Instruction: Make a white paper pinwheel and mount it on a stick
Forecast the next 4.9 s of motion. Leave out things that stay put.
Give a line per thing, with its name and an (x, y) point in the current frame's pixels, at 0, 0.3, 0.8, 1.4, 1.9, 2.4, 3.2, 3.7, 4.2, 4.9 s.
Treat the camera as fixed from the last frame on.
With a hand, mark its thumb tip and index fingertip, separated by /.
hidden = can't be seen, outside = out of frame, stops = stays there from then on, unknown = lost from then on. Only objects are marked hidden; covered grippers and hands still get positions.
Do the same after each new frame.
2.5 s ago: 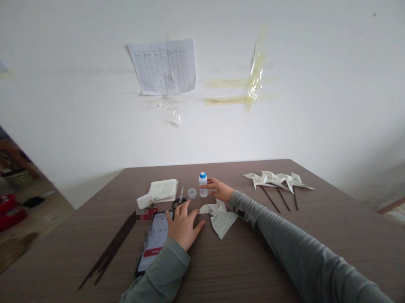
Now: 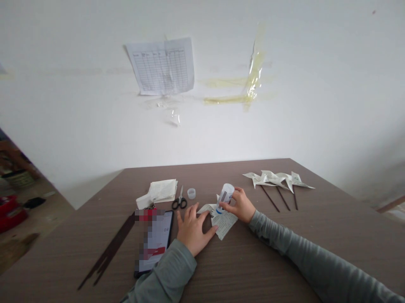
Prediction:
white glue bottle with blue top: (224, 199) (223, 200) (222, 199) (232, 191) (231, 185) (229, 188) (229, 188) (224, 183) (204, 184) (199, 185)
white paper pinwheel without stick: (219, 217) (219, 217) (219, 217) (219, 216) (219, 216) (219, 216) (218, 216) (214, 216) (210, 217) (210, 217)
left hand: (212, 227)/(209, 213) (213, 227)/(209, 213) (213, 230)/(209, 214) (210, 230)/(208, 214) (210, 231)/(207, 215) (210, 229)/(206, 214) (209, 227)/(205, 214) (205, 228)/(203, 214) (197, 227)/(197, 213) (197, 227)/(197, 213)
right hand: (216, 205)/(225, 206) (215, 206)/(224, 207) (214, 206)/(223, 207) (225, 194)/(223, 183) (234, 189)/(225, 181) (232, 192)/(223, 190) (228, 193)/(230, 185) (220, 188)/(225, 183) (202, 189)/(202, 182) (203, 191)/(200, 181)

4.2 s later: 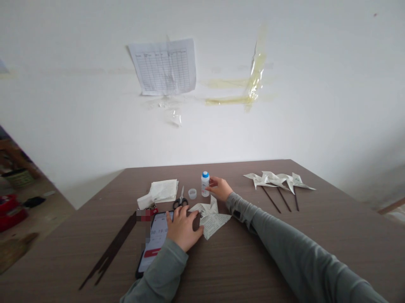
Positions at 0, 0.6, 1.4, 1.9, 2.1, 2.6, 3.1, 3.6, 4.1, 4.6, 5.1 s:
left hand: (198, 227)/(198, 213) (198, 226)/(198, 213) (204, 222)/(202, 214) (205, 225)/(204, 215) (206, 226)/(204, 215) (206, 227)/(204, 215) (206, 227)/(204, 215) (206, 227)/(207, 209) (209, 228)/(212, 209) (209, 228)/(214, 214) (211, 228)/(215, 214)
right hand: (203, 189)/(204, 182) (204, 191)/(201, 181) (221, 221)/(213, 223) (219, 232)/(218, 225) (220, 232)/(219, 224) (222, 225)/(217, 221) (223, 219)/(219, 223) (222, 211)/(218, 213) (222, 213)/(219, 218) stops

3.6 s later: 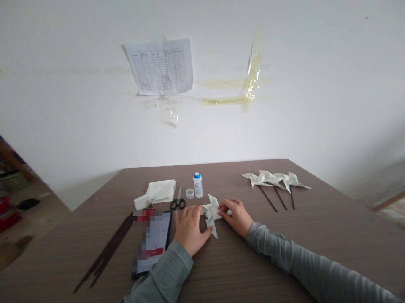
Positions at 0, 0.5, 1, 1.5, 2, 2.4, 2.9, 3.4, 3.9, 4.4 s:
left hand: (204, 227)/(204, 209) (207, 228)/(210, 209) (207, 228)/(212, 214) (208, 228)/(213, 214) (209, 228)/(213, 214) (209, 229)/(214, 215) (209, 229)/(212, 212) (209, 229)/(212, 216) stops

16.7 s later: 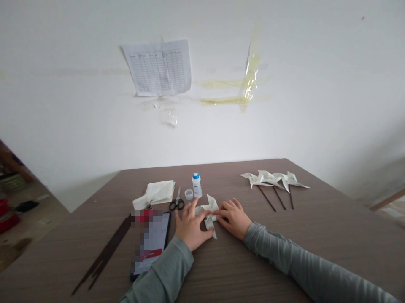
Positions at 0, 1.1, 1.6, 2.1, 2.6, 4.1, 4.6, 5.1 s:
small metal pin: hidden hidden hidden hidden hidden hidden (150, 204) (175, 204)
left hand: (208, 231)/(210, 213) (207, 230)/(209, 211) (203, 223)/(206, 209) (172, 212)/(176, 207) (141, 207)/(147, 208) (144, 204)/(146, 208) (144, 203)/(147, 208) (171, 203)/(173, 208)

